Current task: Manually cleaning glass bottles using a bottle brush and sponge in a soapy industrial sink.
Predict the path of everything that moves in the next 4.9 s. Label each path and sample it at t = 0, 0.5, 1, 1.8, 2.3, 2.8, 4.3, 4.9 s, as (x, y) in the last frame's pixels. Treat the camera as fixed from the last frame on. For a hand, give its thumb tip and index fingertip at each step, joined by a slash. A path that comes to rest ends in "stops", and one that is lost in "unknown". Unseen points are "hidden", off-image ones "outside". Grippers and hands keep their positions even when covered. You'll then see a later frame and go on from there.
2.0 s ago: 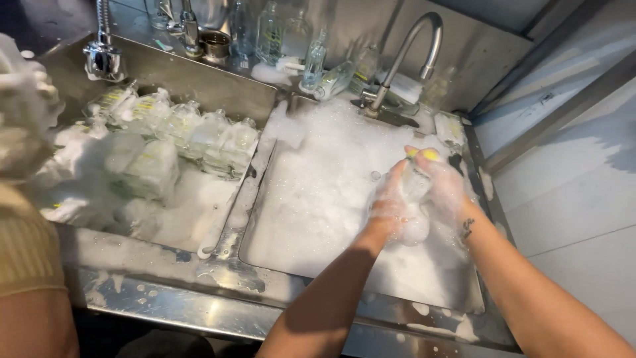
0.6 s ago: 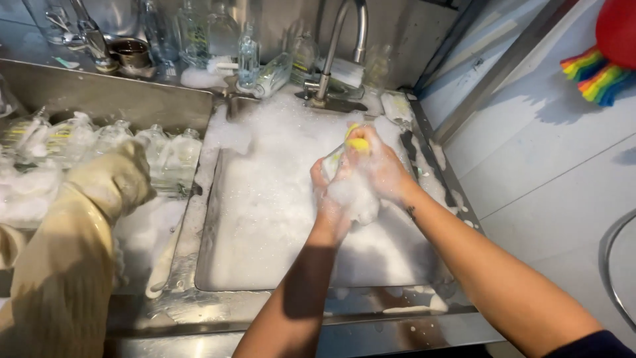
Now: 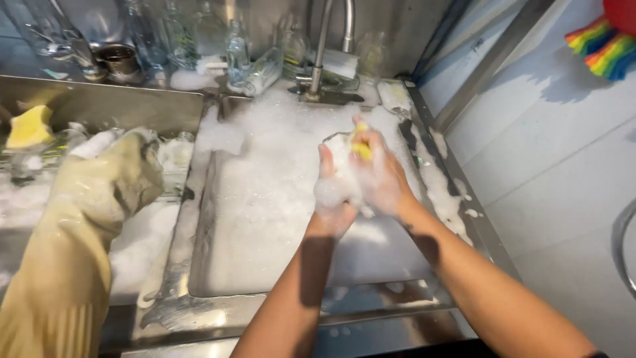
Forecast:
flat clear glass bottle: (344, 167) (342, 171) (351, 177) (373, 197) (361, 205) (366, 204) (352, 186) (320, 179)
yellow and green sponge: (361, 145) (352, 165) (374, 172) (378, 150) (367, 189) (380, 175) (377, 228) (361, 210)
left hand: (319, 145)/(366, 135) (338, 147)/(345, 150) (337, 154)/(344, 145) (403, 166)/(376, 171) (381, 210)/(365, 175) (356, 153)/(377, 158) (349, 173)/(317, 153) (332, 168)/(301, 151)
right hand: (350, 152)/(352, 137) (344, 180)/(333, 141) (368, 191)/(355, 158) (382, 148)/(366, 141) (369, 189)/(352, 177) (375, 169)/(366, 157) (400, 158)/(379, 161) (359, 246)/(371, 175)

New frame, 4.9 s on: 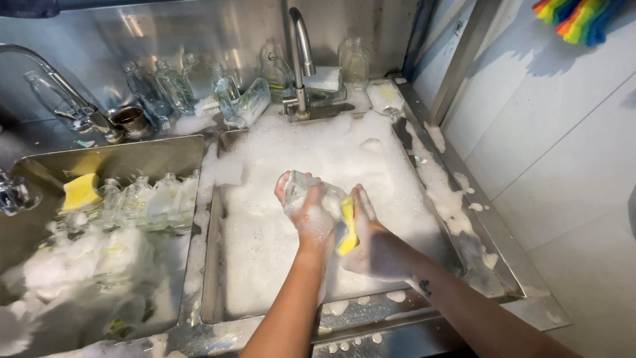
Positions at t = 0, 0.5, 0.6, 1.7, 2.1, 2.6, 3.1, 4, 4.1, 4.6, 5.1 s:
flat clear glass bottle: (313, 199) (329, 195) (328, 196) (350, 205) (344, 197) (340, 194) (317, 193) (364, 210) (371, 205) (366, 208) (329, 207)
yellow and green sponge: (348, 227) (368, 197) (368, 194) hidden hidden (371, 230) (354, 207) (358, 177) (373, 177) (369, 211) (344, 206)
left hand: (321, 187)/(291, 176) (332, 185)/(298, 169) (329, 184)/(298, 169) (362, 208)/(339, 158) (355, 202)/(332, 153) (349, 195)/(322, 152) (312, 176)/(284, 169) (391, 181)/(377, 182) (403, 218)/(379, 183) (384, 230)/(370, 196) (323, 174)/(330, 172)
right hand: (348, 263)/(356, 190) (372, 215)/(385, 166) (368, 219)/(371, 180) (353, 251)/(349, 230) (367, 212)/(375, 199) (349, 238)/(352, 227) (349, 233)/(337, 179) (363, 180)/(351, 169) (375, 167)/(355, 170) (353, 199)/(339, 190) (361, 183)/(355, 161)

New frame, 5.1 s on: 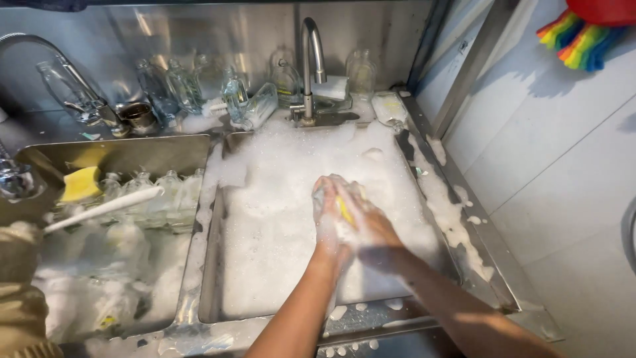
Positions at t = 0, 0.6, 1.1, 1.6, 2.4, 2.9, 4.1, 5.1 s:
flat clear glass bottle: (331, 209) (356, 221) (359, 199) (350, 199) (357, 192) (344, 191) (356, 188) (359, 186)
yellow and green sponge: (345, 209) (359, 192) (372, 165) (371, 208) (395, 216) (405, 222) (402, 203) (412, 205)
left hand: (327, 176)/(333, 175) (342, 177)/(356, 191) (345, 163)/(376, 168) (322, 185)/(347, 182) (376, 199)/(352, 182) (348, 187)/(323, 179) (331, 172)/(335, 168) (331, 175)/(334, 163)
right hand: (363, 187)/(358, 165) (357, 206)/(345, 181) (365, 171)/(364, 145) (389, 228)/(393, 208) (377, 221)/(383, 214) (383, 197)/(373, 211) (381, 197)/(382, 190) (391, 187)/(390, 195)

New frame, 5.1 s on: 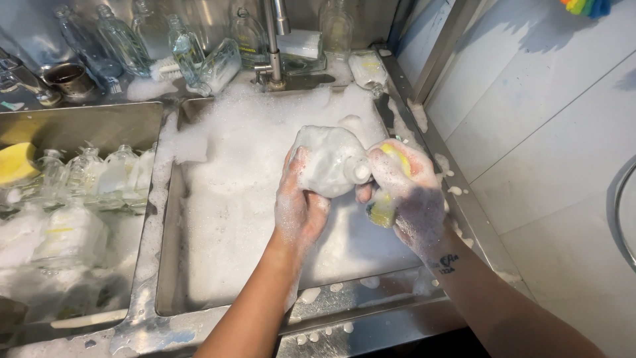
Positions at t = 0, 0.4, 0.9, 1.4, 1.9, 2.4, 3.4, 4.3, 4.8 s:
flat clear glass bottle: (331, 161) (330, 160) (342, 171) (138, 167) (110, 187) (148, 165) (140, 170) stops
yellow and green sponge: (390, 181) (386, 184) (408, 174) (389, 176) (381, 193) (369, 235) (308, 145) stops
long white bottle brush: hidden hidden hidden hidden hidden hidden (356, 212) (351, 196) (338, 173)
left hand: (300, 148)/(304, 134) (300, 147)/(308, 132) (324, 166)/(318, 136) (112, 180)/(113, 163) (100, 187)/(80, 208) (141, 170)/(142, 175) (262, 199)/(250, 192) (239, 214)/(234, 208) (250, 217)/(246, 212)
right hand: (365, 163)/(363, 172) (359, 183)/(366, 172) (387, 140)/(385, 160) (377, 182)/(366, 156) (367, 187)/(368, 189) (351, 228)/(349, 215) (385, 232)/(379, 208) (393, 182)/(412, 182) (382, 120)/(392, 134)

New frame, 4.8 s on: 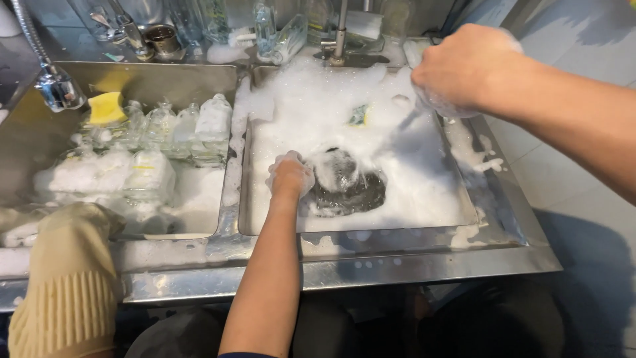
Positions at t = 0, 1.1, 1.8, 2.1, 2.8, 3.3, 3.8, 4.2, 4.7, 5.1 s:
long white bottle brush: (405, 124) (434, 136) (447, 119) (449, 123) (453, 132) (457, 130) (438, 146) (442, 149) (462, 127) (419, 115)
flat clear glass bottle: hidden hidden hidden hidden (316, 152) (321, 122) (311, 124) (314, 133) (311, 136) (310, 128)
left hand: (306, 169)/(301, 166) (319, 184)/(331, 180) (340, 198)/(337, 198) (360, 192)/(376, 185) (330, 159)/(314, 153) (328, 124)/(302, 110) (300, 124)/(319, 121) (300, 120)/(329, 132) (304, 122)/(298, 129) (304, 116)/(278, 129)
right hand: (454, 79)/(457, 94) (484, 89)/(484, 102) (489, 67)/(502, 87) (514, 76)/(522, 95) (493, 134)/(487, 139) (515, 131)/(498, 120) (495, 140)/(475, 137) (488, 139)/(477, 135) (518, 125)/(505, 147) (435, 127)/(435, 121)

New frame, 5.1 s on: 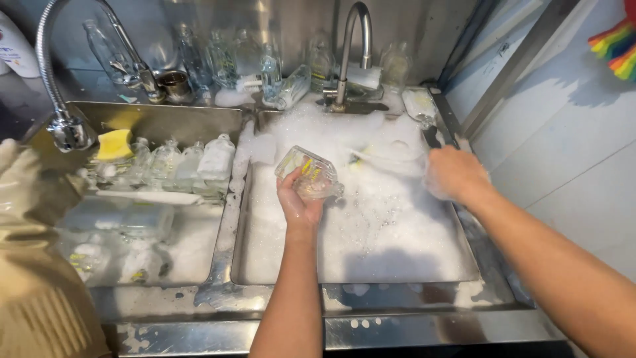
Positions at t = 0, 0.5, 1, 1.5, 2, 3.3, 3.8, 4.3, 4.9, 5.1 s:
long white bottle brush: (417, 164) (415, 202) (445, 192) (423, 223) (409, 201) (415, 196) (418, 206) (404, 206) (439, 192) (430, 194)
flat clear glass bottle: (309, 174) (303, 183) (296, 193) (291, 196) (306, 187) (321, 186) (325, 184) (312, 185) (325, 177) (326, 179)
left hand: (302, 163)/(277, 173) (270, 165)/(274, 180) (274, 180)/(278, 199) (290, 182)/(267, 198) (305, 161)/(278, 185) (319, 161)/(293, 177) (316, 163)/(299, 176) (300, 162)/(282, 176) (291, 164)/(294, 169) (292, 163)/(295, 167)
right hand: (434, 177)/(433, 171) (450, 211)/(434, 207) (511, 206)/(480, 190) (465, 232)/(457, 219) (376, 215)/(373, 208) (373, 206)/(381, 209) (374, 221)/(385, 208) (359, 215)/(371, 208) (412, 196)/(428, 191) (394, 208)/(407, 199)

